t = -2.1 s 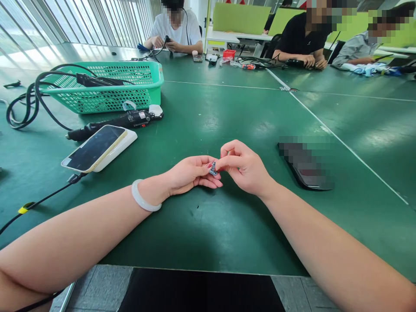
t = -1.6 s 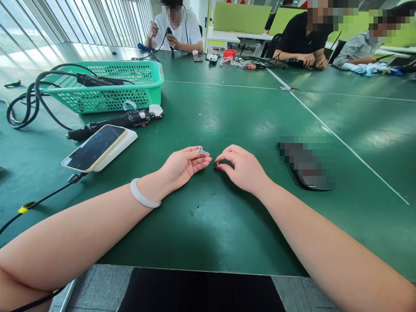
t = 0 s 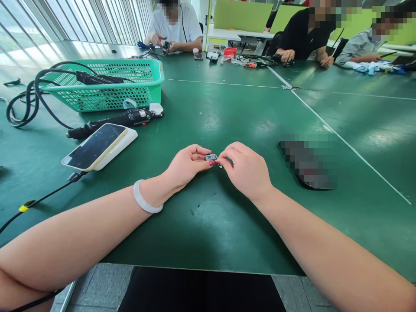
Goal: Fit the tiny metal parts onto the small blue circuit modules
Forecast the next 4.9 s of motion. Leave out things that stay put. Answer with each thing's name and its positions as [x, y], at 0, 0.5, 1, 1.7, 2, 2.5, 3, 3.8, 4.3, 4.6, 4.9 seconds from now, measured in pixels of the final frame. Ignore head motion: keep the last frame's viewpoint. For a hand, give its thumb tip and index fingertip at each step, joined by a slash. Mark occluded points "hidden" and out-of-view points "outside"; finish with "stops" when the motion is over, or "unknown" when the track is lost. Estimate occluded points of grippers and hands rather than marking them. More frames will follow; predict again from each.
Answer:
left hand: [216, 163]/[210, 154] [215, 164]/[210, 155] [213, 159]/[211, 153] [211, 160]/[208, 153] [212, 164]/[210, 154] [216, 167]/[214, 159] [217, 170]/[215, 161] [216, 167]/[213, 158] stops
right hand: [220, 157]/[221, 163] [221, 155]/[221, 162] [219, 154]/[219, 160] [222, 160]/[218, 163] [222, 161]/[220, 166] [221, 157]/[221, 163] [219, 162]/[216, 166] [229, 161]/[225, 167] stops

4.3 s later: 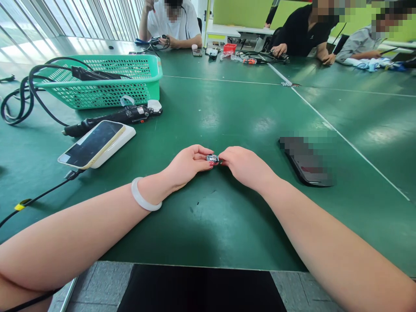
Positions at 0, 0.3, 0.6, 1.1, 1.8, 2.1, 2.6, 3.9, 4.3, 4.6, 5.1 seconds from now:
small blue circuit module: [213, 159] [212, 158] [212, 158] [212, 161] [212, 161] [213, 160] [212, 159] [193, 158] [137, 166] [107, 179] [104, 177]
left hand: [216, 165]/[213, 155] [215, 164]/[212, 154] [215, 165]/[212, 155] [217, 167]/[214, 158] [216, 167]/[214, 158] [215, 167]/[213, 157] [214, 165]/[213, 155] [203, 161]/[200, 154] [144, 169]/[146, 164] [113, 180]/[115, 176] [115, 178]/[116, 173]
right hand: [228, 161]/[220, 165] [228, 161]/[223, 165] [230, 159]/[226, 166] [224, 157]/[218, 163] [224, 157]/[218, 162] [226, 156]/[218, 157] [219, 161]/[216, 159] [216, 159]/[217, 154] [227, 154]/[227, 148] stops

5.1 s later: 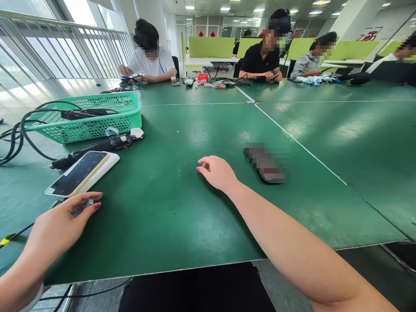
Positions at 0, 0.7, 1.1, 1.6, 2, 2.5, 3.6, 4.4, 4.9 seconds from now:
small blue circuit module: [89, 203] [178, 163] [177, 164] [179, 167] [181, 169] [182, 171] [184, 171] stops
tiny metal clip: hidden [190, 168] [188, 171] [184, 174] stops
left hand: [100, 203]/[101, 198] [184, 162]/[186, 159] [179, 163]/[183, 161] [183, 172]/[186, 162] [185, 176]/[188, 163] [189, 181]/[190, 165] [187, 177]/[193, 165] stops
right hand: [199, 167]/[198, 165] [204, 170]/[196, 166] [194, 171]/[192, 172] [191, 174]/[188, 175] [190, 175]/[187, 175] [189, 174]/[190, 178] [191, 170]/[190, 172] stops

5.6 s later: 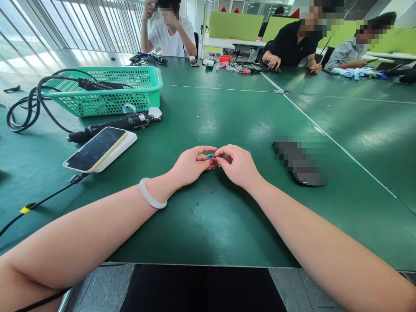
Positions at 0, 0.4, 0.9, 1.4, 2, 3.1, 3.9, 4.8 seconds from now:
small blue circuit module: [211, 158] [210, 157] [203, 152] [204, 152] [210, 156] [203, 149] [211, 159] [208, 150]
left hand: [214, 162]/[217, 151] [215, 161]/[216, 153] [206, 154]/[210, 149] [212, 155]/[211, 150] [209, 157]/[215, 151] [201, 150]/[202, 145] [216, 162]/[215, 157] [206, 152]/[208, 148]
right hand: [217, 159]/[215, 160] [216, 158]/[215, 160] [223, 164]/[220, 167] [226, 160]/[221, 163] [224, 157]/[219, 163] [218, 162]/[215, 163] [217, 159]/[217, 161] [217, 171]/[215, 171]

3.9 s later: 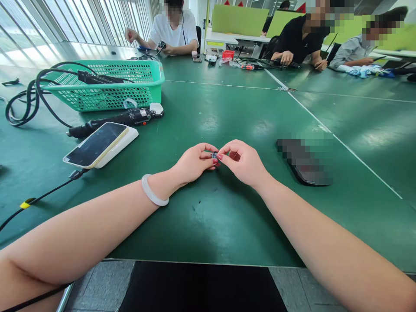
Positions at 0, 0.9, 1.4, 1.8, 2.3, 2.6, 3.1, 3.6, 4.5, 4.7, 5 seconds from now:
small blue circuit module: [214, 156] [210, 146] [213, 152] stops
left hand: [219, 160]/[218, 154] [209, 148]/[211, 145] [216, 154]/[212, 150] [218, 156]/[212, 153] [217, 154]/[214, 151] [214, 150]/[214, 151] [217, 155]/[213, 150] [218, 157]/[213, 151] [215, 153]/[211, 148] stops
right hand: [220, 156]/[220, 158] [220, 169]/[218, 169] [225, 152]/[223, 156] [223, 152]/[220, 157] [225, 150]/[219, 154] [228, 147]/[225, 151] [226, 151]/[224, 153] [223, 153]/[221, 155] [224, 159]/[224, 157] [224, 158]/[223, 163] [230, 156]/[224, 162]

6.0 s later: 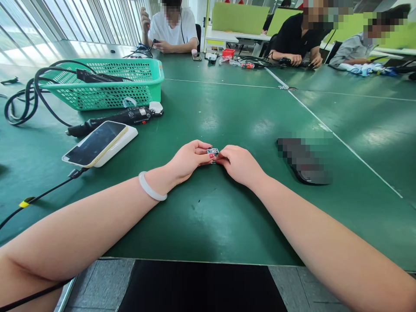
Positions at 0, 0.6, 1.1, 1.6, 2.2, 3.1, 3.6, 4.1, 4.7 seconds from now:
small blue circuit module: [213, 152] [216, 156] [216, 156] [215, 154] [214, 153] [145, 165] [109, 177] [154, 164] [203, 149]
left hand: [215, 156]/[211, 148] [217, 163]/[215, 153] [217, 163]/[215, 153] [215, 160]/[214, 151] [216, 150]/[214, 148] [152, 169]/[151, 164] [118, 176]/[118, 174] unknown
right hand: [218, 159]/[217, 165] [227, 150]/[223, 157] [225, 152]/[221, 157] [222, 156]/[219, 153] [216, 155]/[216, 154] [225, 151]/[221, 149] [225, 153]/[220, 150] [224, 154]/[218, 152] [226, 159]/[214, 156]

